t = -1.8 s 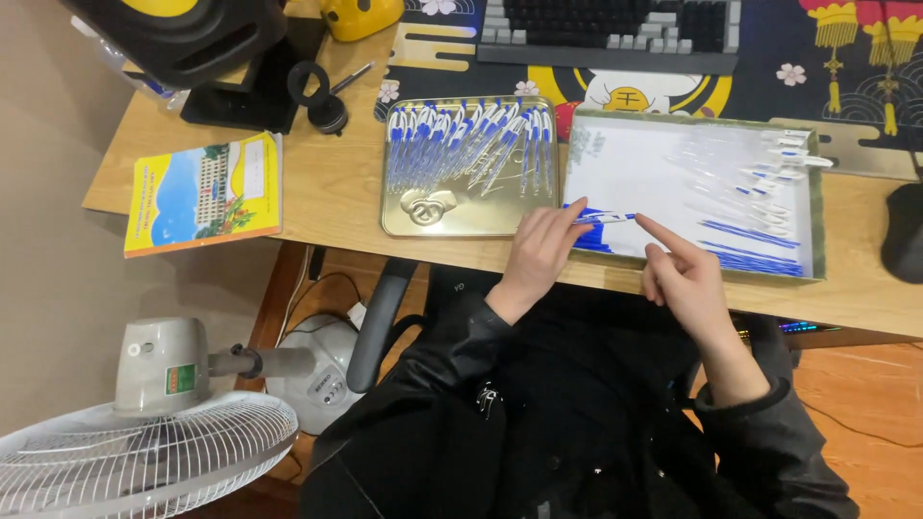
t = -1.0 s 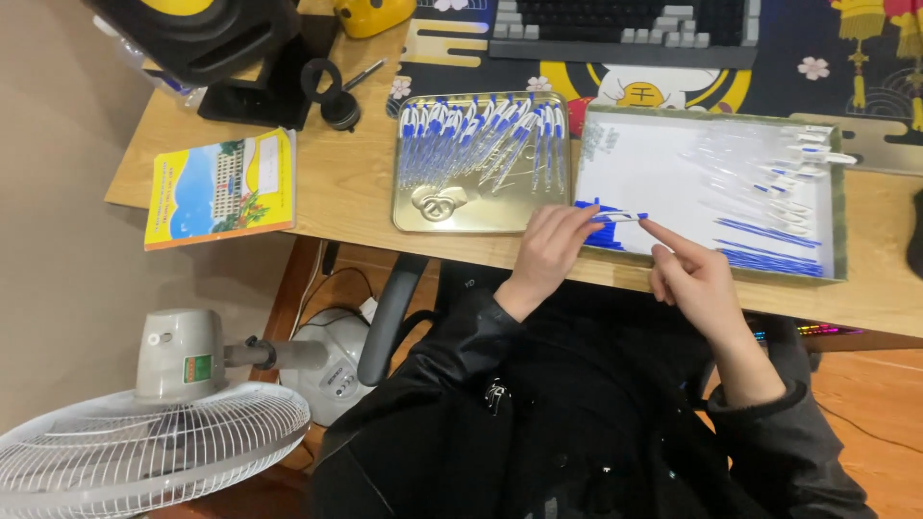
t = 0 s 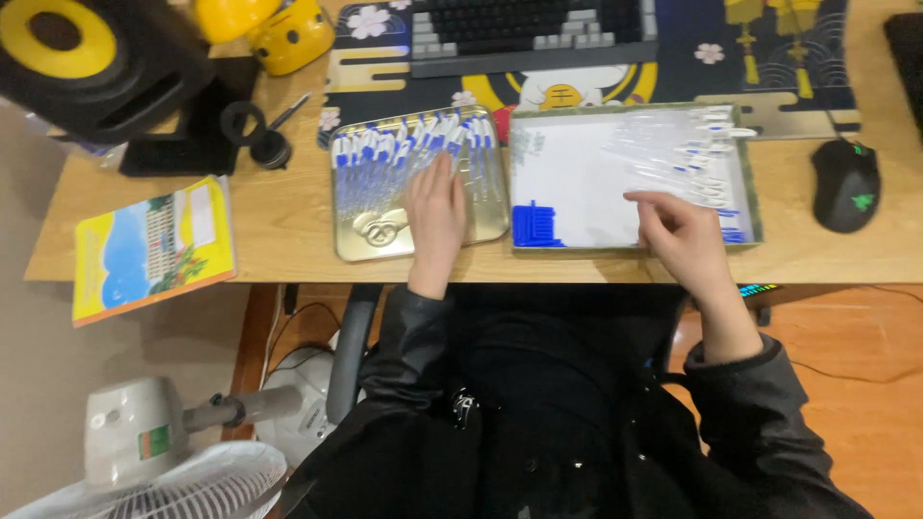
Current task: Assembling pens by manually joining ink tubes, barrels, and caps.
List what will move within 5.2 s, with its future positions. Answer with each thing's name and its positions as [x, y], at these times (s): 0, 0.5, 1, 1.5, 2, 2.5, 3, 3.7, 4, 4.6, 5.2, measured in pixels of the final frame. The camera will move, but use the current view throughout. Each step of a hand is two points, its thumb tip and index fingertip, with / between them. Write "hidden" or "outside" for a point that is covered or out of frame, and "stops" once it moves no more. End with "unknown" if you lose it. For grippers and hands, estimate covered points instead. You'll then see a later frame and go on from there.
clear pen barrel with white clip: hidden hidden [540, 193] [454, 188] [461, 181] [515, 226] [509, 231] [520, 201] stops
left hand: [460, 179]/[451, 156] [475, 184]/[472, 167] [533, 221]/[534, 190] [467, 192]/[471, 180] [480, 199]/[476, 176] [536, 233]/[528, 211] [513, 217]/[523, 194] [511, 210]/[517, 191] [508, 213]/[516, 193] [509, 211]/[515, 191] [514, 208]/[519, 188]
right hand: [643, 208]/[628, 197] [644, 193]/[646, 187] [570, 185]/[570, 169] [532, 148]/[533, 148] [558, 158]/[564, 154] [614, 198]/[607, 170] [615, 205]/[612, 196] [576, 204]/[576, 195] [552, 202]/[553, 192] [579, 193]/[574, 164] [672, 210]/[676, 211]

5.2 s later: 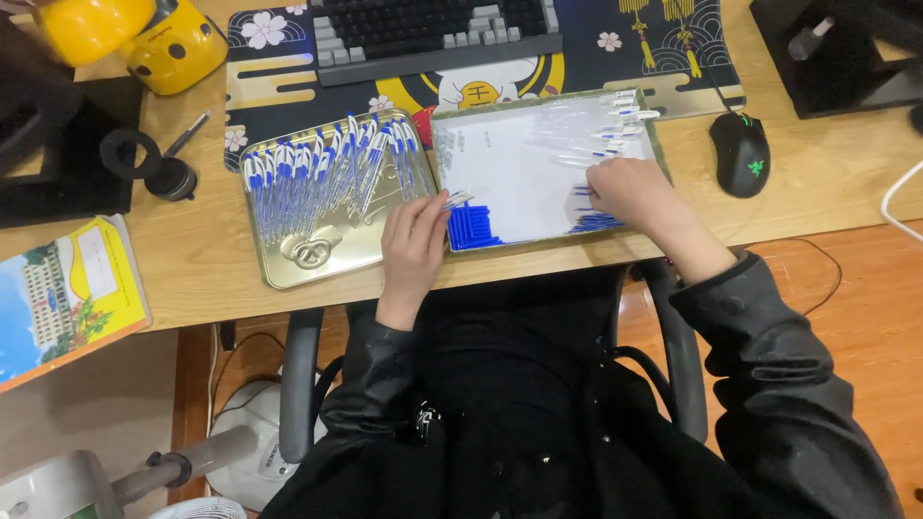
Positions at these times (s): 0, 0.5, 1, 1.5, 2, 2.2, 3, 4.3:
thin blue ink tube: [584, 189] [573, 168] [560, 182] [539, 159] [516, 164] [515, 169] hidden hidden
right hand: [598, 194]/[602, 195] [576, 178]/[575, 165] [552, 179]/[546, 169] [511, 169]/[516, 161] [494, 178]/[494, 168] [488, 182]/[487, 177] [462, 245]/[467, 204] [488, 186]/[481, 179]

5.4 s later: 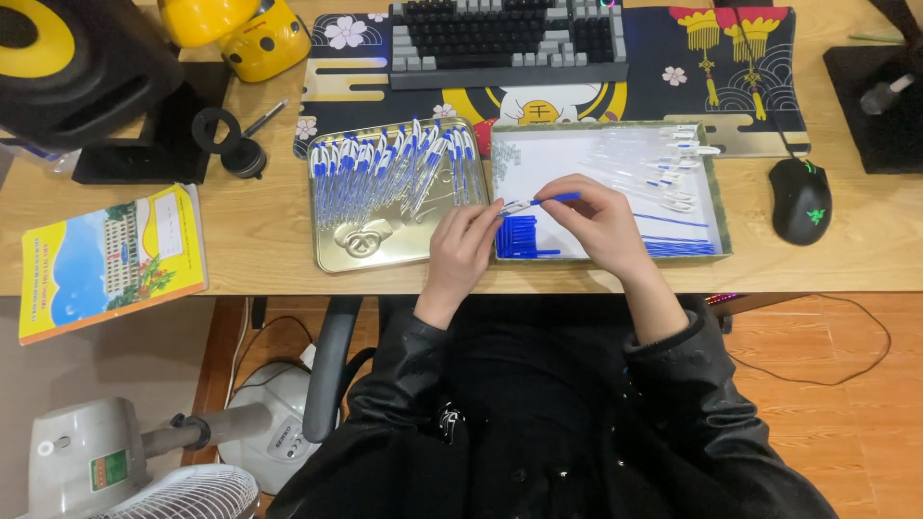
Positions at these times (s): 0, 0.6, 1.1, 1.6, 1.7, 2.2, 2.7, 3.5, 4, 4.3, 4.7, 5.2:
blue pen plunger cap: [557, 199] [552, 197] [547, 202] [529, 201] [521, 203] [534, 201] [549, 210] [544, 210] [541, 214] [546, 208] stops
left hand: [499, 219]/[504, 202] [496, 221]/[499, 198] [494, 219]/[493, 193] [492, 218]/[485, 190] [493, 218]/[483, 190] [498, 219]/[502, 202] [508, 224]/[511, 197] [509, 221]/[513, 210] stops
right hand: [544, 204]/[536, 198] [543, 201]/[535, 195] [543, 211]/[541, 178] [545, 222]/[531, 191] [543, 227]/[528, 195] [594, 222]/[581, 190] [565, 252]/[555, 214] [568, 246]/[559, 207] [565, 253]/[552, 211] [572, 244]/[561, 205] stops

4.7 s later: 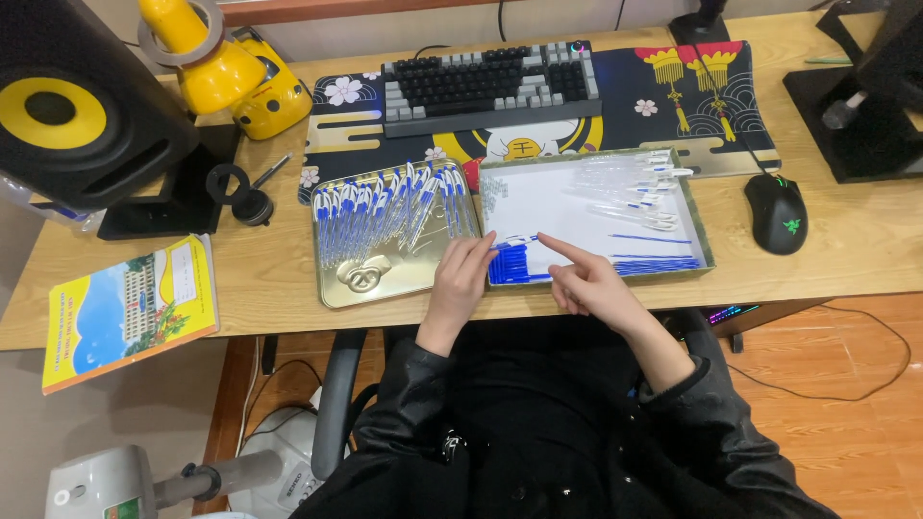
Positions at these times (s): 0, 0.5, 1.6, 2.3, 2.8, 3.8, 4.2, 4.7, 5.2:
clear pen barrel with white clip: [500, 244] [501, 242] [427, 211] hidden hidden hidden hidden hidden hidden
clear pen barrel with white clip: hidden hidden hidden hidden hidden [460, 234] [453, 240] [456, 239] [449, 258]
left hand: [495, 251]/[495, 234] [494, 249]/[497, 238] [440, 239]/[434, 212] [450, 224]/[444, 220] [449, 226]/[434, 216] [466, 245]/[460, 229] [457, 242]/[454, 237] [459, 241]/[456, 235] [454, 254]/[456, 248]
right hand: [554, 268]/[540, 236] [553, 268]/[542, 232] [561, 266]/[552, 226] [606, 226]/[608, 208] [609, 218]/[612, 209] [534, 209]/[526, 186] [512, 197]/[503, 185] [510, 198]/[506, 183] [535, 207]/[528, 190]

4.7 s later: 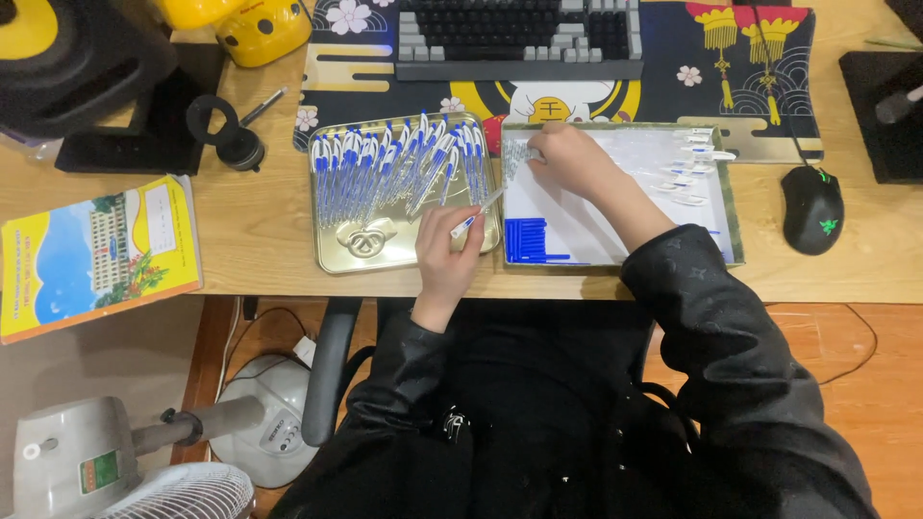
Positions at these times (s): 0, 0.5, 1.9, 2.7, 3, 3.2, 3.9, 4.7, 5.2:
clear pen barrel with white clip: [479, 212] [472, 236] [528, 277] [563, 276] [558, 272] [558, 264] [539, 261] [544, 265] [522, 244]
thin blue ink tube: [689, 232] [689, 232] [689, 232] [689, 232] [689, 232] [675, 227] [680, 200] [632, 240] [572, 229]
left hand: [481, 214]/[480, 208] [479, 232]/[481, 225] [543, 270]/[545, 250] [562, 273]/[574, 251] [559, 269]/[570, 245] [560, 265]/[568, 239] [555, 267]/[551, 236] [551, 267]/[552, 250] [526, 247]/[525, 232]
right hand: [533, 166]/[530, 147] [572, 184]/[564, 163] [601, 255]/[597, 246] [590, 285]/[592, 279] [674, 226]/[668, 220] [680, 234]/[683, 231] [674, 224]/[661, 222] [608, 240]/[621, 229] [549, 240]/[545, 235]

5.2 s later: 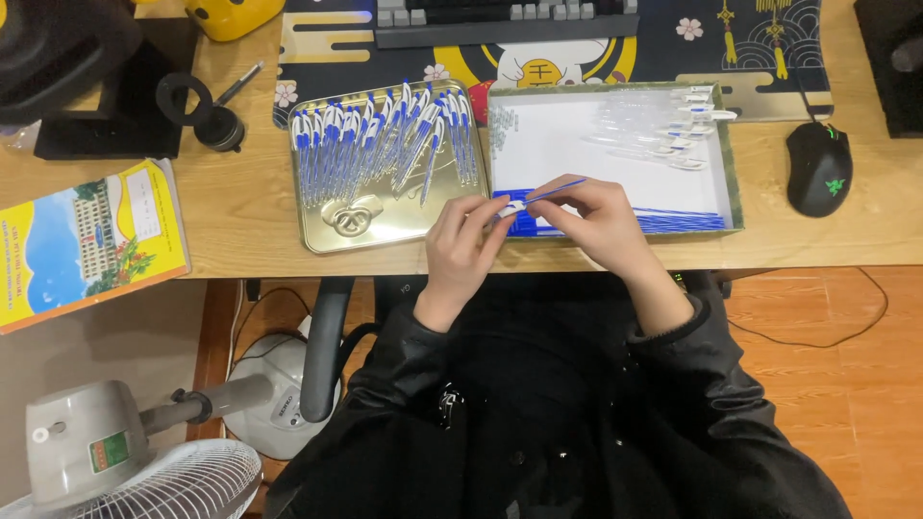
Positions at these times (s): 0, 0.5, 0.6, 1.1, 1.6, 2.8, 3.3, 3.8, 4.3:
clear pen barrel with white clip: [505, 211] [498, 206] [494, 207] [496, 207] [509, 218] [542, 243] [551, 248] stops
blue pen plunger cap: hidden hidden hidden [531, 201] [592, 216] [596, 233] [597, 233] [586, 242] [582, 243]
left hand: [510, 214]/[507, 197] [503, 209]/[499, 191] [502, 208]/[498, 190] [502, 208]/[498, 190] [517, 221]/[513, 204] [545, 245]/[547, 230] [552, 251]/[561, 239] [549, 248]/[561, 240] [555, 253]/[555, 238]
right hand: [533, 206]/[528, 200] [512, 215]/[514, 183] [510, 223]/[516, 188] [521, 210]/[522, 201] [591, 207]/[591, 194] [578, 244]/[596, 215] [572, 240]/[590, 229] [558, 249]/[563, 241] [564, 255]/[566, 243]

